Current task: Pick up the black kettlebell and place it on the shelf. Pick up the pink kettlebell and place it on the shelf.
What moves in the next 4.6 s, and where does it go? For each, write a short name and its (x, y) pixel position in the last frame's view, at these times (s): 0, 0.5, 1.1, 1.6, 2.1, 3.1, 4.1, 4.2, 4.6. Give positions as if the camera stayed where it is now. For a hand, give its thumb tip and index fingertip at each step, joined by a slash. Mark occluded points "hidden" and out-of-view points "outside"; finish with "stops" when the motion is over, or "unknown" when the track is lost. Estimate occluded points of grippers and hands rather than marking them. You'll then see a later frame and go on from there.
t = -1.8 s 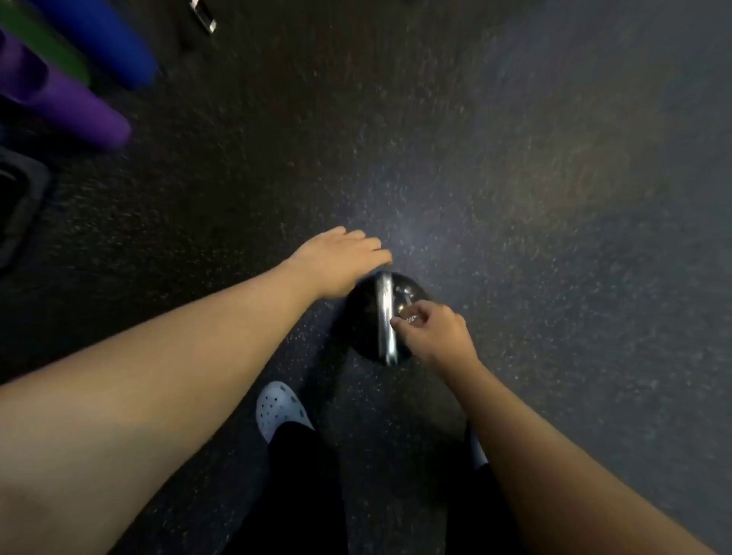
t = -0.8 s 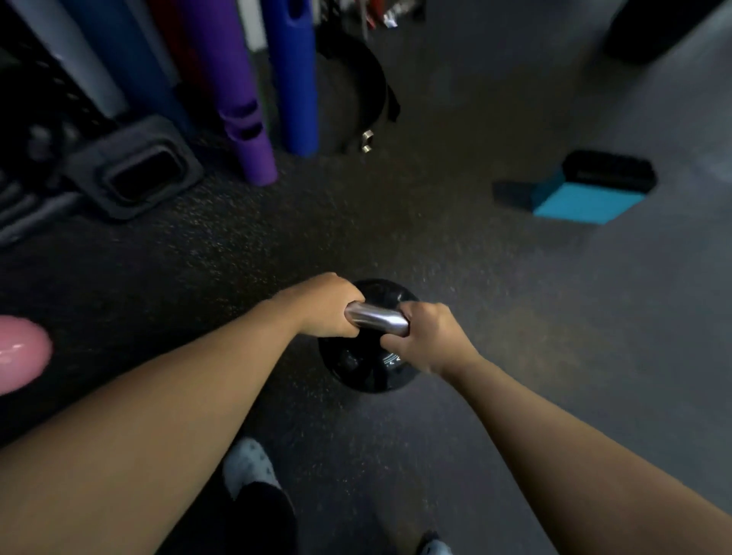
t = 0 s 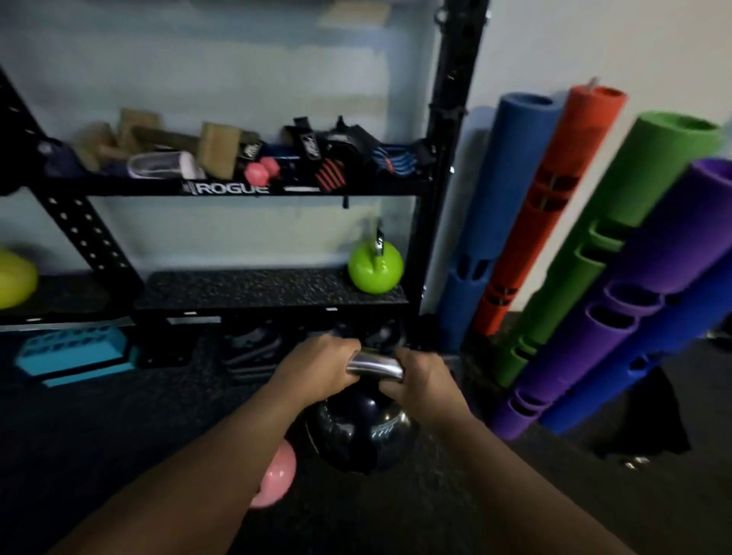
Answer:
black kettlebell: (364, 419) (298, 315) (296, 265) stops
left hand: (357, 370)/(351, 364) (284, 284)/(283, 274) (280, 241)/(281, 231) (282, 235)/(282, 225) (277, 244)/(283, 221) (209, 308)/(223, 291) (238, 433)/(260, 428) (243, 439)/(252, 436) (241, 442)/(237, 436)
right hand: (386, 385)/(393, 374) (307, 289)/(304, 274) (299, 241)/(301, 235) (302, 233)/(304, 229) (301, 235)/(305, 227) (253, 300)/(258, 294) (244, 464)/(255, 467) (245, 465)/(251, 470) (249, 458)/(255, 458)

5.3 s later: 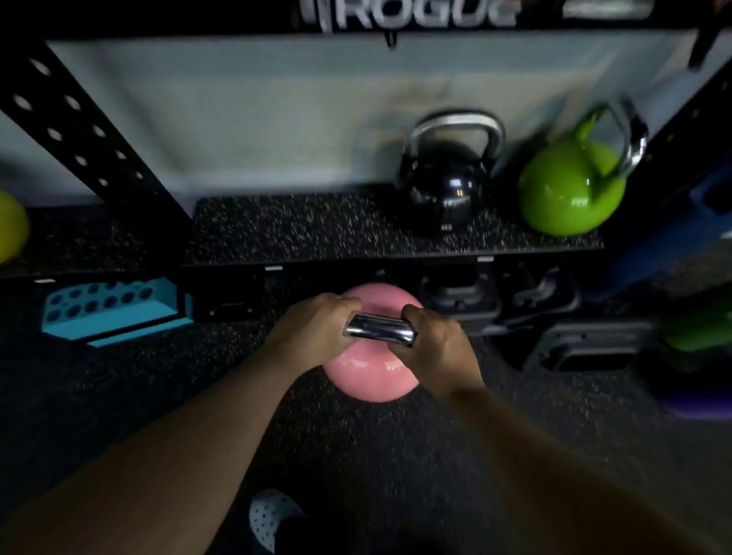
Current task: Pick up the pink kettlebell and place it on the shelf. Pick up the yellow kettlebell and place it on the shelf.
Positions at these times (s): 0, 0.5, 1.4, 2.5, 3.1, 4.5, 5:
pink kettlebell: (375, 344) (305, 230) (306, 200) (312, 202) stops
left hand: (354, 325)/(342, 324) (285, 200)/(279, 177) (255, 146)/(262, 123) (122, 290)/(117, 268) outside outside outside
right hand: (390, 337)/(401, 328) (324, 197)/(323, 179) (315, 144)/(313, 136) (143, 232)/(133, 216) outside outside outside/(0, 546)

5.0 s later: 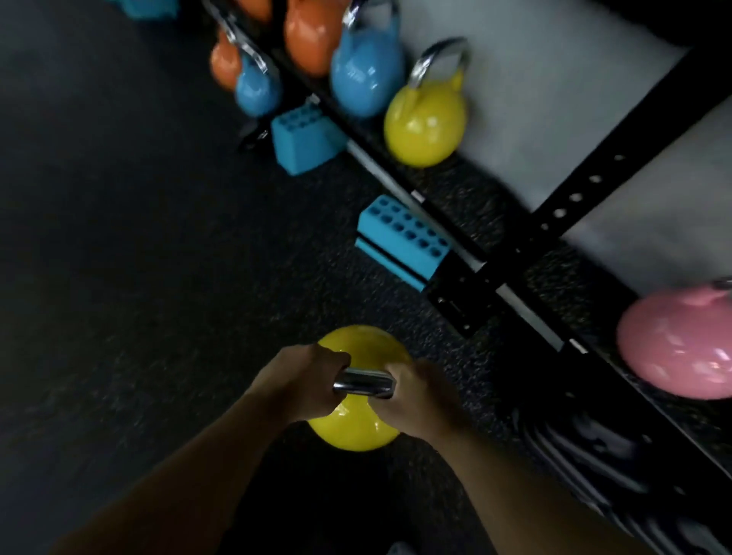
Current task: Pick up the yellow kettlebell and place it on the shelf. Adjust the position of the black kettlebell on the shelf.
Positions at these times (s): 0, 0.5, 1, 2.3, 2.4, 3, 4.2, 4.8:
yellow kettlebell: (359, 388) (395, 229) (462, 164) (506, 125) (507, 119) (519, 107) hidden hidden
left hand: (345, 378)/(343, 370) (382, 215)/(397, 202) (453, 152)/(468, 133) (518, 112)/(532, 96) (516, 109)/(536, 92) (579, 156)/(590, 153) outside outside
right hand: (374, 390)/(395, 388) (414, 231)/(429, 233) (490, 168)/(500, 150) (535, 129)/(559, 115) (534, 134)/(568, 112) (617, 200)/(629, 194) outside outside

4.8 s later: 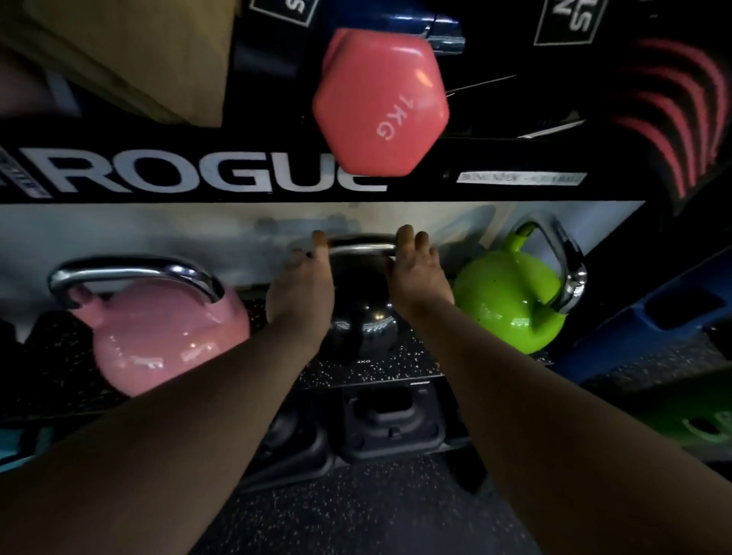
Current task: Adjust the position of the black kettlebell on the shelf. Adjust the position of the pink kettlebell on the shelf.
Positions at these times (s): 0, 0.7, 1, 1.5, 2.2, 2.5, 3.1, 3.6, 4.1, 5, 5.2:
black kettlebell: (361, 309) (356, 319) (357, 322) (345, 323) (346, 324) (349, 322) (348, 323) (346, 320) (353, 307) stops
left hand: (318, 266)/(317, 230) (351, 225)/(328, 227) (351, 233)/(336, 220) (343, 225)/(338, 212) (341, 227)/(341, 220) (340, 227)/(340, 220) (340, 228)/(340, 217) (337, 240)/(332, 230) (108, 280)/(95, 286) (78, 243)/(76, 230) (89, 240)/(99, 227)
right hand: (391, 259)/(403, 236) (387, 284)/(379, 290) (385, 280)/(370, 262) (371, 278)/(365, 253) (374, 272)/(369, 249) (372, 270)/(365, 248) (372, 274)/(363, 252) (368, 277)/(367, 253) (173, 291)/(195, 259) (94, 298)/(118, 286) (106, 328)/(118, 285)

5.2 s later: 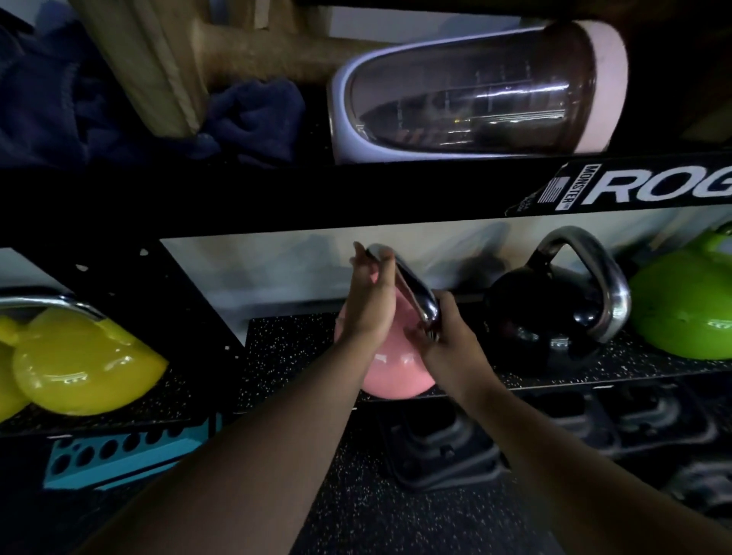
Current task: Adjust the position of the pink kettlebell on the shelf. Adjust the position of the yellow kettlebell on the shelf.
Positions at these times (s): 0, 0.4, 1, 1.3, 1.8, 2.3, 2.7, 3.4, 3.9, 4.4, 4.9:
left hand: (387, 251)/(372, 241) (374, 248)/(363, 235) (370, 249)/(364, 231) (370, 248)/(367, 232) (370, 250)/(368, 233) (359, 270)/(355, 263) (168, 359)/(179, 359) outside outside outside outside
right hand: (409, 325)/(414, 288) (403, 295)/(400, 270) (398, 290)/(398, 264) (397, 291)/(399, 264) (398, 291)/(399, 264) (380, 289)/(384, 272) (247, 334)/(251, 319) outside/(35, 271) outside/(52, 288) outside/(3, 309) outside/(3, 300)

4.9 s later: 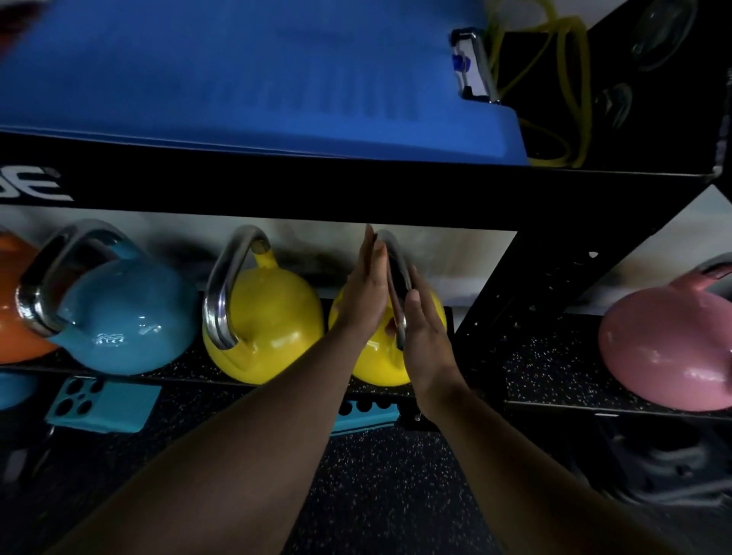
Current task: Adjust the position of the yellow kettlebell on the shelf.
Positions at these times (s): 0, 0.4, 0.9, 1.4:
left hand: (379, 247)/(369, 225) (385, 240)/(388, 225) (383, 240)/(388, 233) (382, 243)/(385, 232)

